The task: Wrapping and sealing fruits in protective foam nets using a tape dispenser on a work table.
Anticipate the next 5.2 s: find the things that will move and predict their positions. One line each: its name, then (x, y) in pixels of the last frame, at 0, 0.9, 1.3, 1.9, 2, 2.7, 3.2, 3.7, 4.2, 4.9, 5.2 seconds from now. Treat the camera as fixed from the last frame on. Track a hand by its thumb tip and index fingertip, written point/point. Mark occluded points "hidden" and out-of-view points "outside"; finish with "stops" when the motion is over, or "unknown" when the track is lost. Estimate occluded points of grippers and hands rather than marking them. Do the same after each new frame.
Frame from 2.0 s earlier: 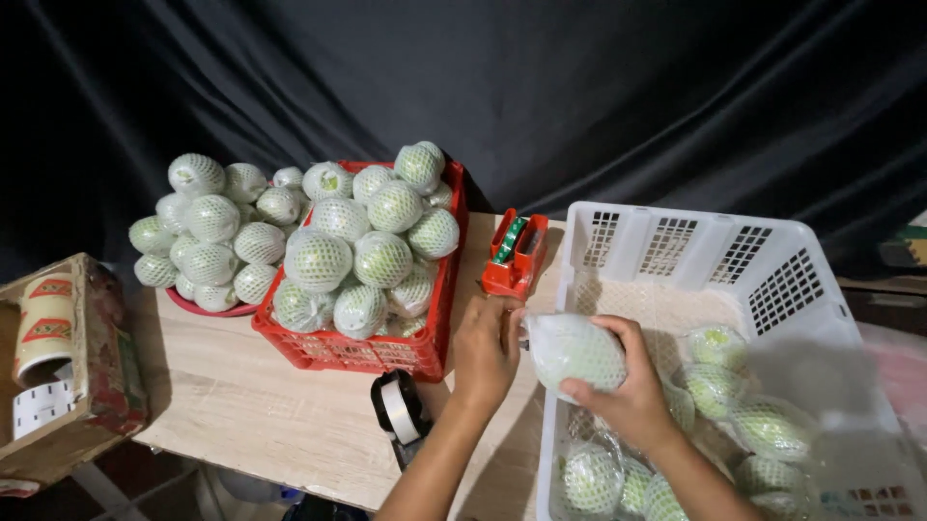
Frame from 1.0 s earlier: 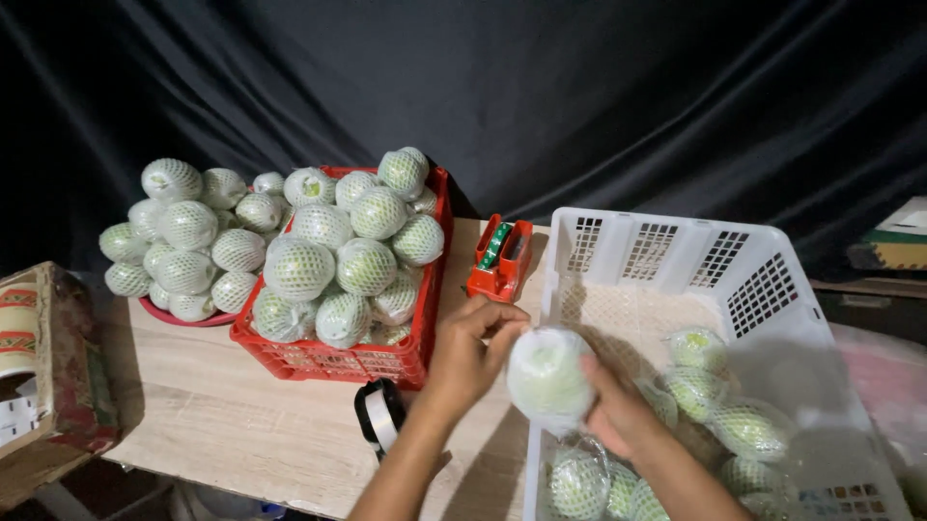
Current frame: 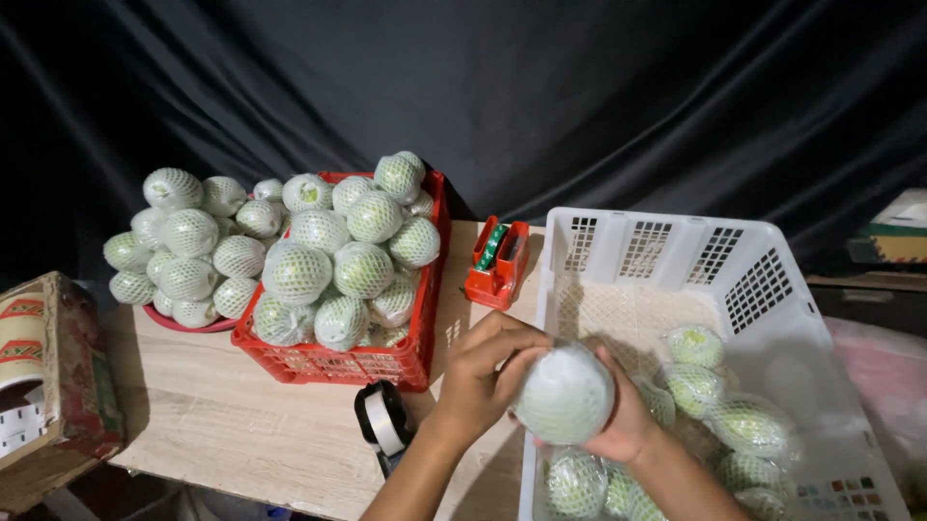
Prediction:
green guava in white foam net and plastic wrap: (563, 394) (548, 369) (536, 376) (359, 389) (351, 385) (366, 379) (353, 390) (409, 389) (424, 391) (447, 389) (463, 385)
left hand: (542, 351)/(549, 338) (496, 371)/(508, 356) (504, 381)/(465, 350) (334, 416)/(340, 381) (340, 413)/(326, 388) (363, 400)/(337, 384) (339, 404)/(324, 385) (432, 409)/(396, 359) (436, 400)/(414, 356) (429, 394)/(422, 360) (511, 422)/(450, 367)
right hand: (603, 348)/(541, 354) (542, 399)/(570, 331) (539, 413)/(567, 336) (417, 438)/(427, 417) (416, 442)/(416, 454) (424, 487)/(419, 503) (423, 509)/(414, 513) (421, 417)/(410, 354) (439, 408)/(430, 356) (452, 390)/(469, 345) (487, 340)/(464, 346)

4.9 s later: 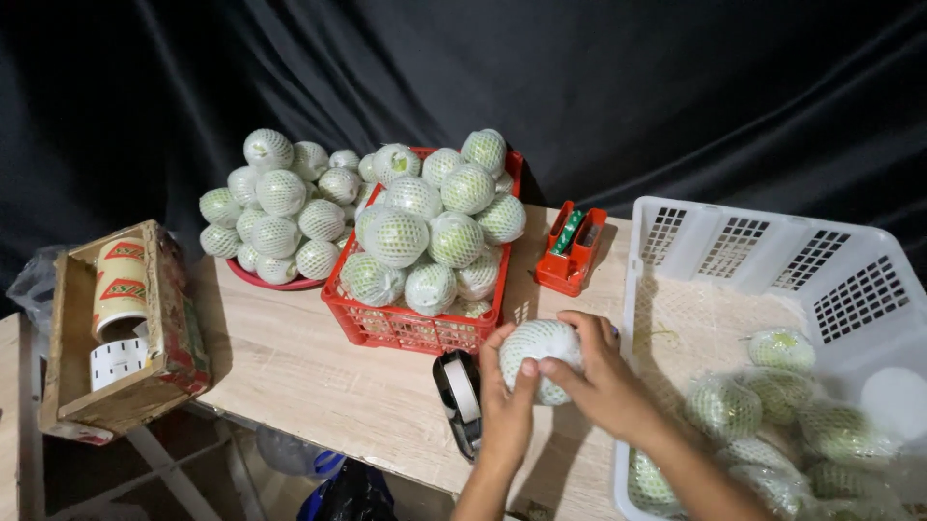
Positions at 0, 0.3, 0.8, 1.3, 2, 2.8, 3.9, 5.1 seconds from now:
green guava in white foam net and plastic wrap: (540, 360) (560, 357) (589, 343) (600, 361) (600, 352) (582, 351) stops
left hand: (530, 361)/(514, 330) (616, 395)/(556, 336) (571, 342)/(569, 320) (560, 326)/(567, 330) (572, 338)/(578, 321) (539, 342)/(536, 347) (525, 321)/(526, 320) (546, 368)/(542, 361)
right hand: (545, 361)/(559, 321) (583, 315)/(554, 321) (635, 315)/(580, 310) (635, 322)/(580, 316) (620, 323)/(584, 314) (607, 329)/(582, 316) (607, 330)/(584, 316) (606, 337)/(582, 320)

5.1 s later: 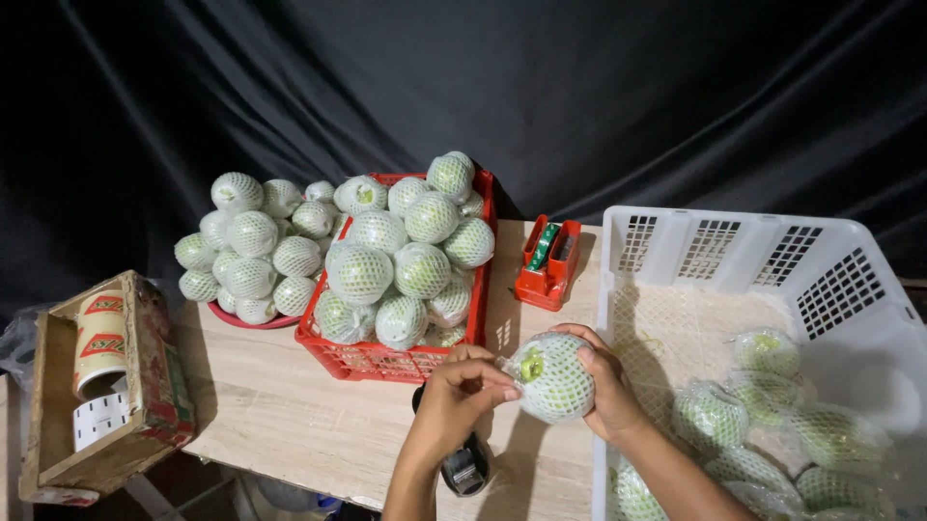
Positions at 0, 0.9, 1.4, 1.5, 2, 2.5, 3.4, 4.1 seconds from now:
green guava in white foam net and plastic wrap: (555, 376) (550, 379) (548, 384) (550, 382) (551, 383) (545, 382) (549, 380) (533, 390)
left hand: (517, 393)/(512, 386) (512, 378)/(513, 375) (499, 380)/(511, 379) (521, 393)/(515, 389) (521, 398)/(513, 390) (494, 367)/(478, 321) (490, 382)/(516, 366) (479, 381)/(494, 359)
right hand: (579, 354)/(557, 337) (573, 355)/(552, 339) (570, 360)/(548, 344) (569, 360)/(547, 343) (569, 361)/(549, 344) (569, 361)/(549, 344) (575, 357)/(552, 341) (545, 383)/(537, 349)

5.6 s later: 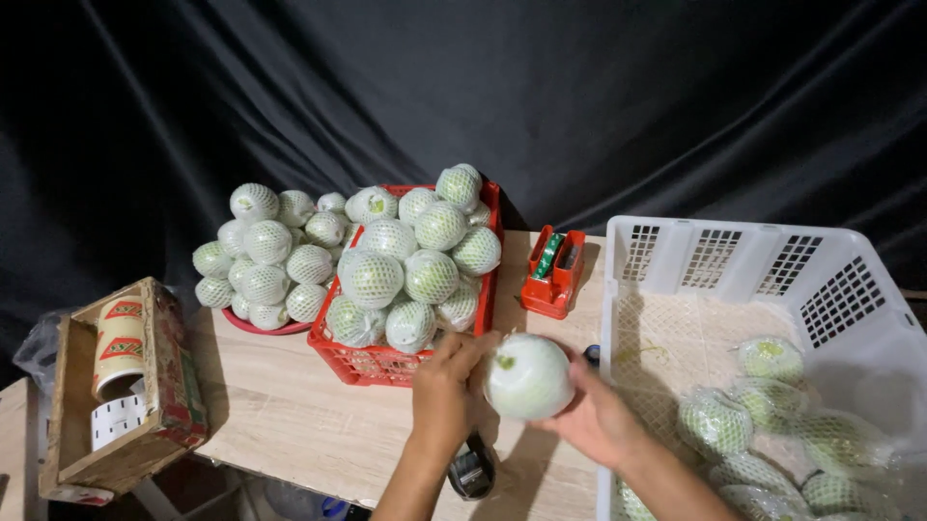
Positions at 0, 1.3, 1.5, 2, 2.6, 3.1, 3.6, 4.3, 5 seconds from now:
green guava in white foam net and plastic wrap: (527, 376) (525, 377) (527, 376) (464, 429) (418, 392) (424, 389) (424, 388) (458, 379) (476, 380)
left hand: (483, 357)/(498, 336) (485, 374)/(472, 371) (495, 378)/(495, 375) (426, 436)/(467, 409) (428, 409)/(396, 397) (442, 404)/(395, 396) (441, 403)/(397, 391) (479, 394)/(427, 360) (488, 384)/(443, 363)
right hand: (568, 369)/(534, 340) (521, 419)/(544, 352) (516, 418)/(547, 353) (465, 488)/(489, 379) (471, 449)/(468, 459) (486, 494)/(482, 503) (505, 510)/outside (486, 404)/(484, 363) (501, 397)/(511, 361)

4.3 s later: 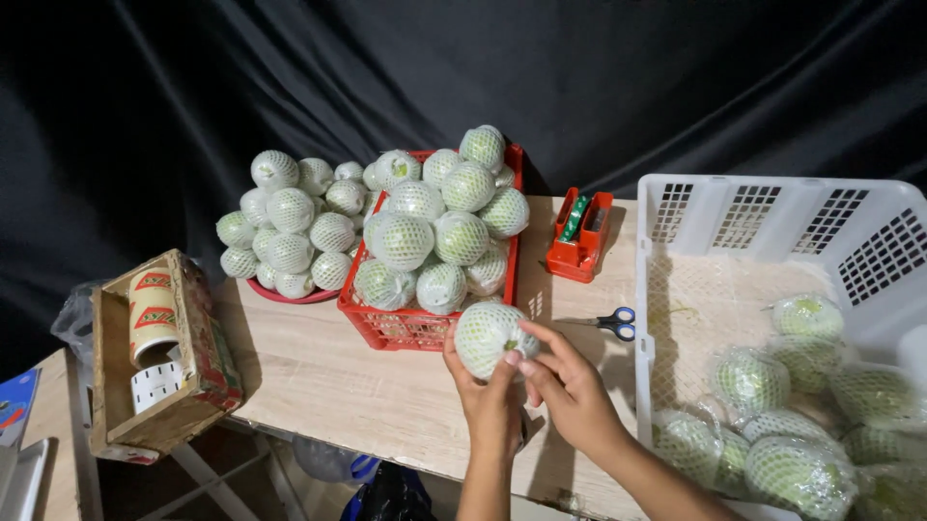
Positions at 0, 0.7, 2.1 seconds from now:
green guava in white foam net and plastic wrap: (492, 340) (509, 341) (463, 242)
left hand: (515, 354)/(459, 323) (523, 344)/(474, 326) (482, 256)/(409, 221)
right hand: (524, 363)/(518, 324) (536, 357)/(544, 322) (545, 316)/(540, 327)

